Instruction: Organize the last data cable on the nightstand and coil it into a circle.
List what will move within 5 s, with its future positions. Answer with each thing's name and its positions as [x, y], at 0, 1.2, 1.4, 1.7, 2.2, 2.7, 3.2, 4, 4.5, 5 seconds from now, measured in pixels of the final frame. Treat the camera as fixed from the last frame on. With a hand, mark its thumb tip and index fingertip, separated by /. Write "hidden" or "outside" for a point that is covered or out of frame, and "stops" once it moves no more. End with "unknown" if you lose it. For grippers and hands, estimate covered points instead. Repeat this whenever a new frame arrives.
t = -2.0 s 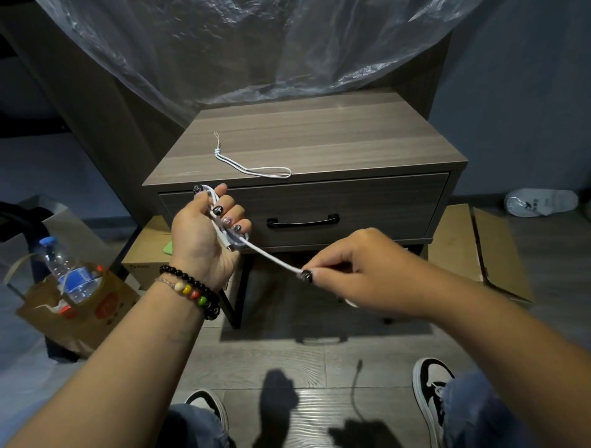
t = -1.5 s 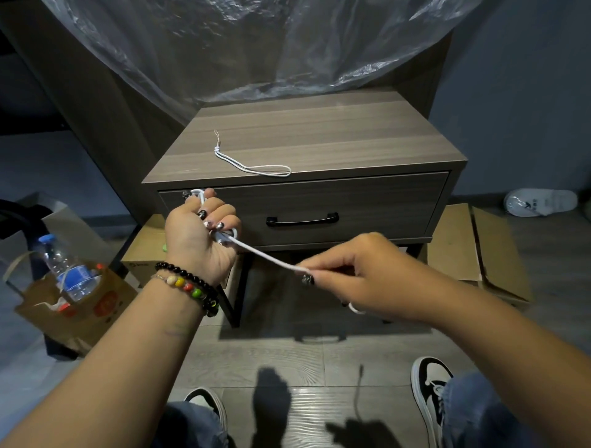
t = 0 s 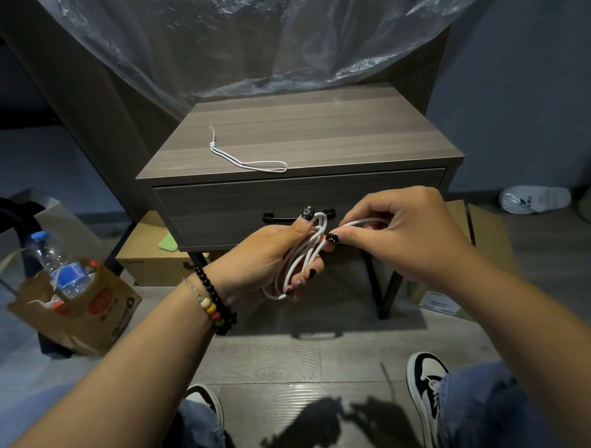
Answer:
white data cable: [303, 254] [265, 244] [280, 257] [272, 259] [243, 200] [245, 221] [217, 228] [254, 232] [254, 248] [246, 221]
left hand: [314, 215]/[336, 251] [266, 217]/[281, 251] [279, 228]/[295, 268] [289, 221]/[292, 265] [249, 191]/[249, 208] [217, 189]/[234, 190] [193, 192]/[216, 189] [244, 188]/[267, 205] [232, 190]/[257, 212] [222, 176]/[267, 198]
right hand: [332, 234]/[338, 229] [342, 240]/[323, 219] [320, 270]/[302, 243] [319, 295]/[294, 258] [311, 263]/[298, 269] [306, 273]/[291, 285] [284, 291]/[267, 292] [318, 303]/[309, 300] [294, 282]/[271, 291] [286, 295]/[271, 306]

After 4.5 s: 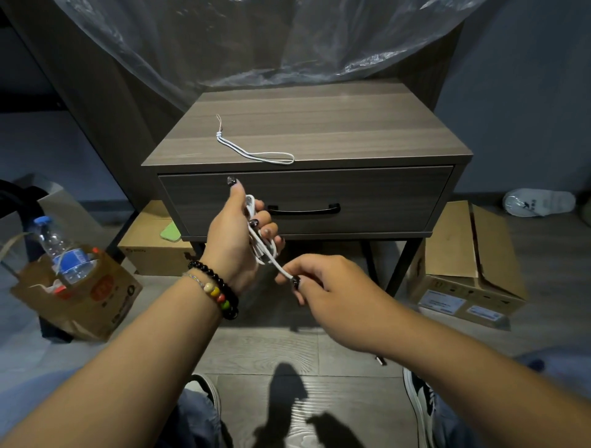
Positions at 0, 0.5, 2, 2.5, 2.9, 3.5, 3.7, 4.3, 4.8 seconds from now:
white data cable: [260, 238] [252, 211] [307, 260] [300, 250] [228, 211] [242, 216] [266, 235] [301, 247] [305, 237]
left hand: [239, 179]/[264, 203] [230, 164]/[274, 189] [320, 213]/[343, 253] [310, 228]/[317, 254] [224, 179]/[233, 188] [246, 183]/[251, 201] [287, 214]/[280, 230] [310, 224]/[319, 244] [310, 230]/[325, 254]
right hand: [298, 274]/[275, 282] [290, 287]/[274, 297] [321, 232]/[314, 219] [324, 216]/[317, 200] [292, 279]/[270, 231] [329, 231]/[321, 220] [332, 229]/[325, 215] [345, 220]/[342, 208] [329, 216]/[328, 196]

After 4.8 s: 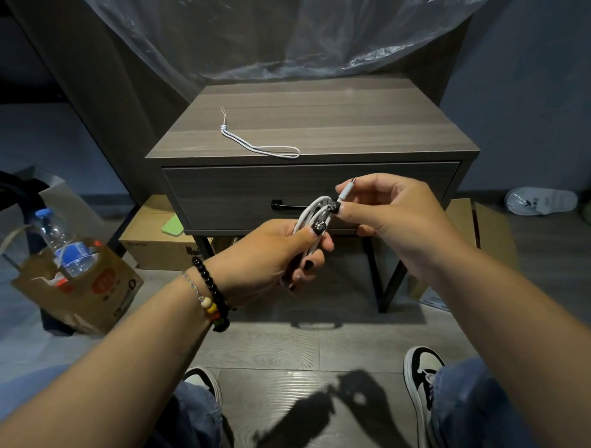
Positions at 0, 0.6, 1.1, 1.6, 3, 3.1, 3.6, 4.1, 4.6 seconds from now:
white data cable: [311, 231] [233, 178] [213, 147] [237, 157] [341, 243] [333, 259] [311, 203] [325, 250] [339, 262]
white lanyard strap: [254, 149] [254, 149] [259, 149] [290, 170] [394, 260] [392, 266] [380, 246] [349, 276] [338, 255]
left hand: [317, 224]/[332, 248] [238, 161]/[255, 173] [217, 137]/[235, 149] [241, 150]/[264, 167] [354, 236]/[350, 267] [349, 245]/[350, 281] [320, 222]/[321, 237] [338, 270]/[331, 283] [358, 297]/[332, 295]
right hand: [336, 210]/[336, 190] [298, 164]/[299, 142] [293, 168]/[290, 157] [304, 149]/[301, 143] [357, 207]/[360, 220] [355, 214]/[355, 226] [361, 204]/[364, 206] [348, 236]/[336, 234] [336, 228]/[320, 235]

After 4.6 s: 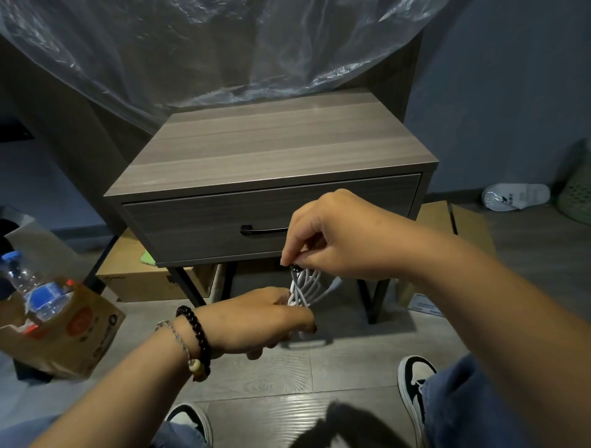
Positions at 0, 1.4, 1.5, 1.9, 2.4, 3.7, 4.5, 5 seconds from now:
white data cable: [303, 291] [247, 213] [272, 229] [327, 312] [320, 304] [324, 312] [324, 310] [323, 304]
white lanyard strap: [296, 286] [260, 253] [274, 264] [304, 288] [297, 287] [311, 292] [319, 291] [315, 288]
left hand: [322, 327]/[299, 326] [253, 209]/[249, 265] [279, 234]/[263, 291] [339, 333]/[302, 352] [329, 306]/[290, 344] [338, 327]/[330, 328] [332, 337]/[317, 324] [332, 330]/[324, 313]
right hand: [295, 257]/[278, 266] [304, 274]/[288, 279] [316, 267]/[297, 273] [304, 246]/[297, 271] [303, 269]/[290, 263] [318, 276]/[304, 275] [320, 266]/[304, 267] [336, 290]/[312, 275]

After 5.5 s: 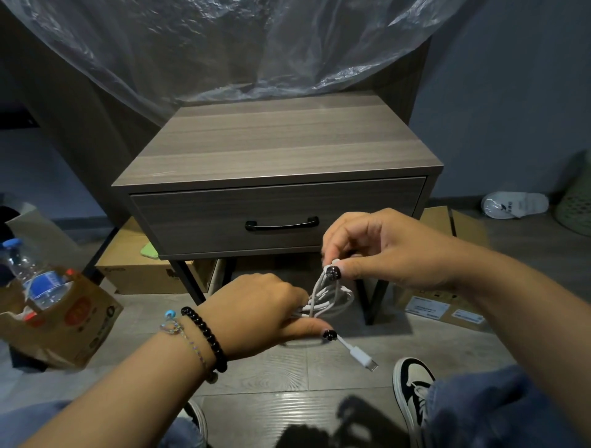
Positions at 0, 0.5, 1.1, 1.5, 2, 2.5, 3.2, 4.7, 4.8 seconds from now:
white data cable: [328, 301] [356, 280] [253, 222] [253, 228] [254, 227] [258, 221] [289, 220] [348, 275] [344, 269]
white lanyard strap: [320, 288] [334, 264] [290, 227] [289, 232] [299, 232] [306, 224] [310, 234] [336, 232] [333, 230]
left hand: [332, 335]/[295, 318] [370, 309]/[358, 315] [241, 199]/[270, 231] [254, 213]/[289, 218] [250, 207]/[280, 225] [259, 213]/[287, 209] [282, 226]/[293, 230] [334, 281]/[333, 262] [328, 274]/[329, 257]
right hand: [331, 272]/[327, 270] [329, 236]/[331, 247] [326, 220]/[333, 240] [319, 239]/[331, 254] [341, 235]/[349, 251] [348, 222]/[359, 241] [336, 215]/[336, 238] [332, 187]/[337, 168] [332, 187]/[329, 177]

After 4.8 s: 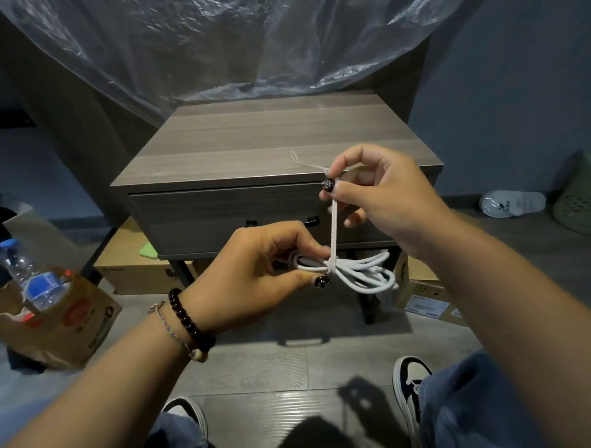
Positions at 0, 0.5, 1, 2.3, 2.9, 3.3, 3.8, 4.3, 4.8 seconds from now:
white data cable: [345, 269] [257, 180] [257, 177] [344, 224] [355, 232] [352, 235] [330, 226] [331, 229] [341, 240]
white lanyard strap: [333, 229] [280, 197] [281, 200] [353, 213] [355, 221] [345, 224] [335, 222] [336, 234] [337, 237]
left hand: [329, 273]/[330, 256] [255, 223]/[252, 196] [256, 202]/[256, 192] [337, 228]/[347, 212] [336, 236]/[339, 211] [335, 226]/[335, 211] [320, 226]/[309, 187] [317, 231]/[329, 210] [326, 236]/[328, 203]
right hand: [332, 187]/[330, 177] [312, 209]/[305, 214] [311, 206]/[306, 211] [357, 178]/[353, 188] [358, 187]/[356, 208] [346, 188]/[347, 200] [340, 195]/[339, 213] [341, 210]/[346, 223] [352, 227]/[350, 231]

